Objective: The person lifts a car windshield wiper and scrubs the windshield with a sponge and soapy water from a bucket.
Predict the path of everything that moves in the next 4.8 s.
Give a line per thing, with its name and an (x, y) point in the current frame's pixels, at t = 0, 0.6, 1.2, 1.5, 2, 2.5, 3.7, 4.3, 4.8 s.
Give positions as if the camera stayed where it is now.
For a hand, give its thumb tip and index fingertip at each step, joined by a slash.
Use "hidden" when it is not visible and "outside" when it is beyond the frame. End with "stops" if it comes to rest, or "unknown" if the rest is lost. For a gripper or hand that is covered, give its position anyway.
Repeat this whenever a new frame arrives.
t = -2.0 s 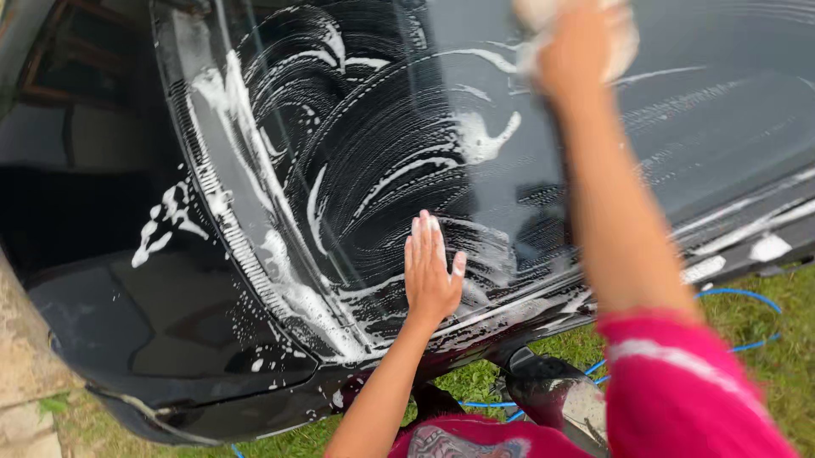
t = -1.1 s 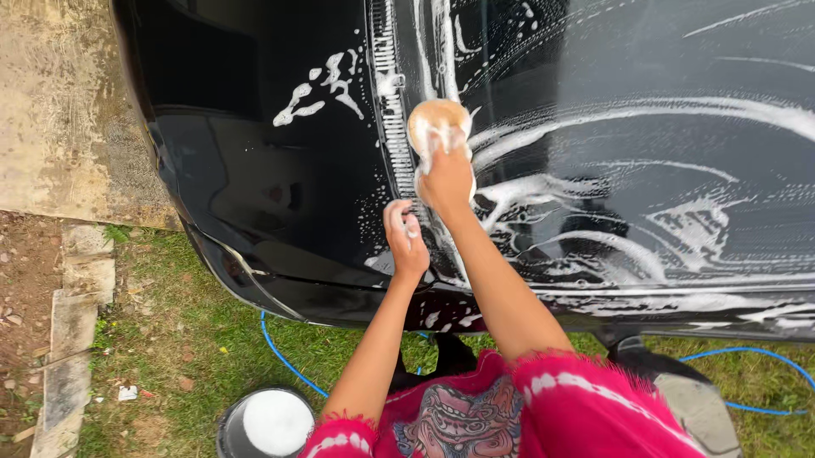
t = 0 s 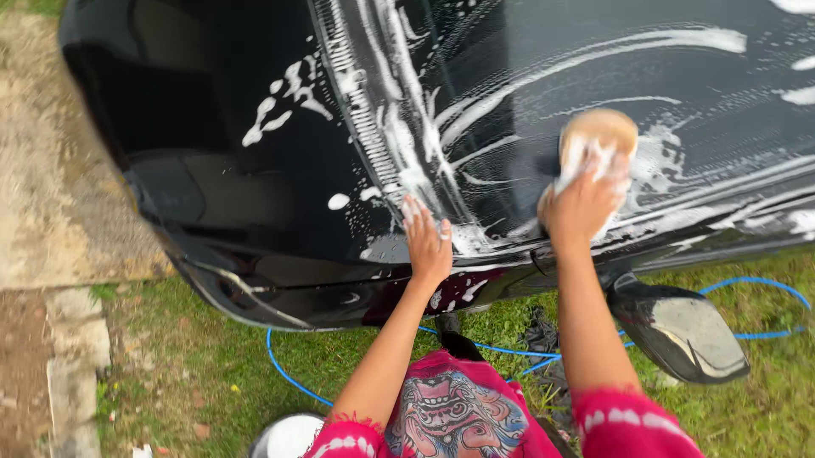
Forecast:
tan sponge: (595, 159) (465, 223) (330, 294) outside outside (296, 440) outside outside outside
left hand: (446, 219)/(415, 197) (409, 285)/(385, 266) outside/(237, 443) outside outside outside outside outside outside
right hand: (549, 182)/(586, 147) (466, 246)/(458, 218) (326, 300)/(318, 275) outside outside (313, 434)/(296, 448) outside outside outside

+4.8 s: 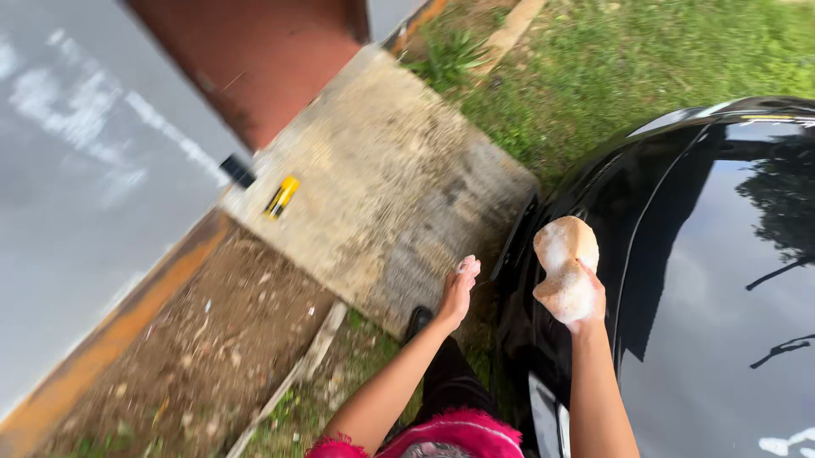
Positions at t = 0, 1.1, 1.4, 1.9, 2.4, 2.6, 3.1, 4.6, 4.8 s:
tan sponge: (565, 267) (700, 80) (749, 59) outside outside outside outside outside outside
left hand: (467, 264)/(476, 264) outside/(656, 28) outside/(717, 3) outside outside outside outside outside outside
right hand: (584, 268)/(566, 262) (724, 74)/(704, 81) (773, 53)/(757, 60) outside outside outside outside outside outside

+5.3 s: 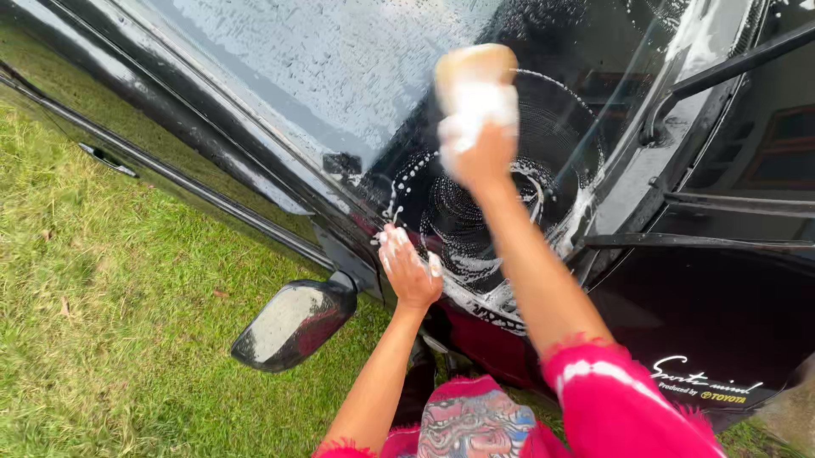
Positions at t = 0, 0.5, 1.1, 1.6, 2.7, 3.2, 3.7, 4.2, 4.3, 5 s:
tan sponge: (476, 102) (499, 231) (409, 155) (342, 142) outside outside outside (520, 157) (502, 116) (542, 182)
left hand: (431, 252)/(398, 227) (396, 227)/(353, 213) (362, 195)/(315, 186) (359, 187)/(311, 177) (279, 120)/(229, 94) (285, 124)/(237, 97) (283, 128)/(233, 98) (324, 166)/(287, 135) (339, 176)/(303, 145) (484, 273)/(480, 243)
right hand: (463, 135)/(476, 117) (453, 242)/(459, 220) (406, 173)/(402, 144) (366, 171)/(360, 139) outside unknown

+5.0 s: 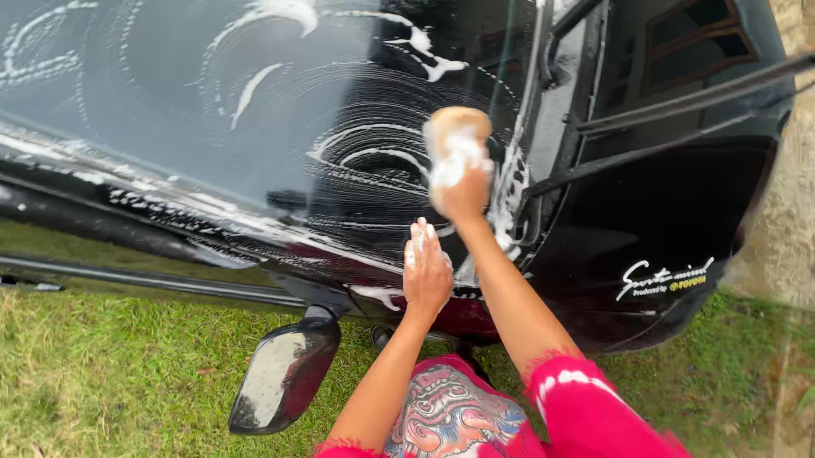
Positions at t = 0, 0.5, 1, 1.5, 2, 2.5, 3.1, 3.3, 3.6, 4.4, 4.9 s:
tan sponge: (458, 153) (562, 243) (560, 160) (535, 156) (525, 157) (573, 57) (704, 153) (708, 115) (625, 161) (666, 126) outside
black windshield wiper: (694, 114) (694, 114) (694, 114) (694, 114) (694, 114) (694, 114) (694, 114) (742, 43) (724, 58) (773, 53) outside
left hand: (439, 255)/(424, 229) (496, 265)/(476, 238) (527, 226)/(506, 202) (527, 223)/(507, 199) (529, 223)/(511, 200) (527, 218)/(509, 197) (558, 193)/(532, 164) (601, 133)/(594, 110) (597, 157)/(603, 133) (607, 149)/(599, 145) outside
right hand: (448, 174)/(460, 154) (545, 251)/(559, 229) (562, 180)/(560, 165) (552, 165)/(539, 154) (538, 147)/(531, 136) (569, 65)/(569, 52) (689, 139)/(706, 128) (664, 142)/(729, 134) (603, 174)/(625, 165) (640, 147)/(651, 134) outside

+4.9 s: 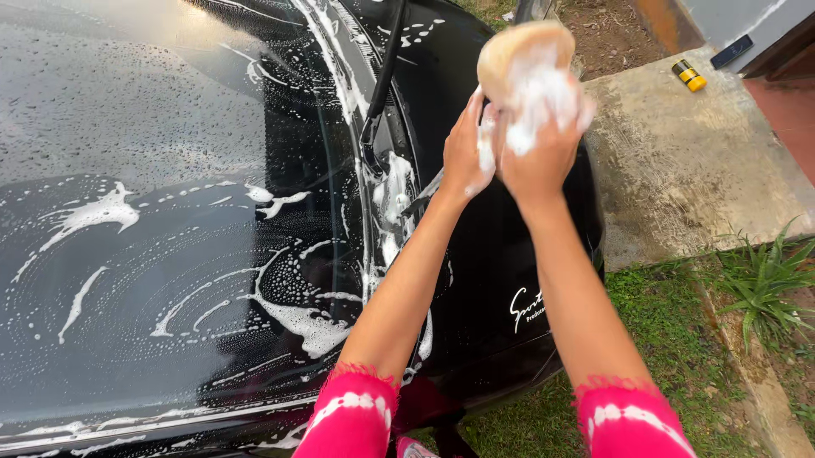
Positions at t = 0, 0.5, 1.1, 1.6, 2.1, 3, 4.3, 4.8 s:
tan sponge: (527, 79) outside (442, 225) (352, 202) (389, 95) (305, 144) (251, 181) (305, 184)
black windshield wiper: (503, 83) (503, 71) (479, 114) (457, 157) stops
left hand: (491, 117)/(481, 88) (500, 108)/(488, 80) (421, 238)/(410, 204) (334, 257)/(305, 231) (265, 225)/(223, 206) (267, 223)/(225, 203) (255, 243)/(224, 228) (290, 252)/(266, 236)
right hand: (509, 110)/(530, 87) (532, 24)/(532, 0) (422, 252)/(434, 237) (344, 211)/(349, 193) (390, 94)/(389, 97) (294, 158)/(301, 144) (264, 207)/(265, 195) (309, 213)/(310, 201)

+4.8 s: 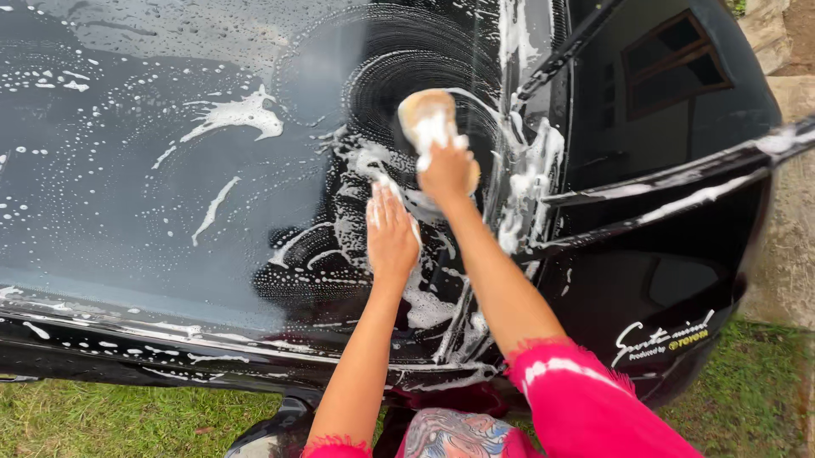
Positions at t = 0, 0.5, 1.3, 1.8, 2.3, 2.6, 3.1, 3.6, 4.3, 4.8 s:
tan sponge: (436, 136) (526, 311) (573, 99) (547, 94) (583, 238) (559, 320) (242, 265) (331, 110) outside (457, 17)
left hand: (408, 215)/(388, 189) (483, 293)/(461, 264) (523, 267)/(512, 251) (520, 266)/(510, 252) (521, 269)/(508, 250) (485, 301)/(475, 272) (266, 335)/(214, 319) (93, 301)/(2, 301) (125, 287)/(47, 275) (131, 295)/(71, 282)
right hand: (431, 170)/(435, 157) (539, 343)/(538, 320) (556, 117)/(564, 84) (543, 103)/(530, 102) (563, 260)/(566, 238) (549, 337)/(563, 309) (257, 298)/(242, 277) (306, 130)/(328, 121) (288, 29)/(298, 18) (436, 34)/(441, 27)

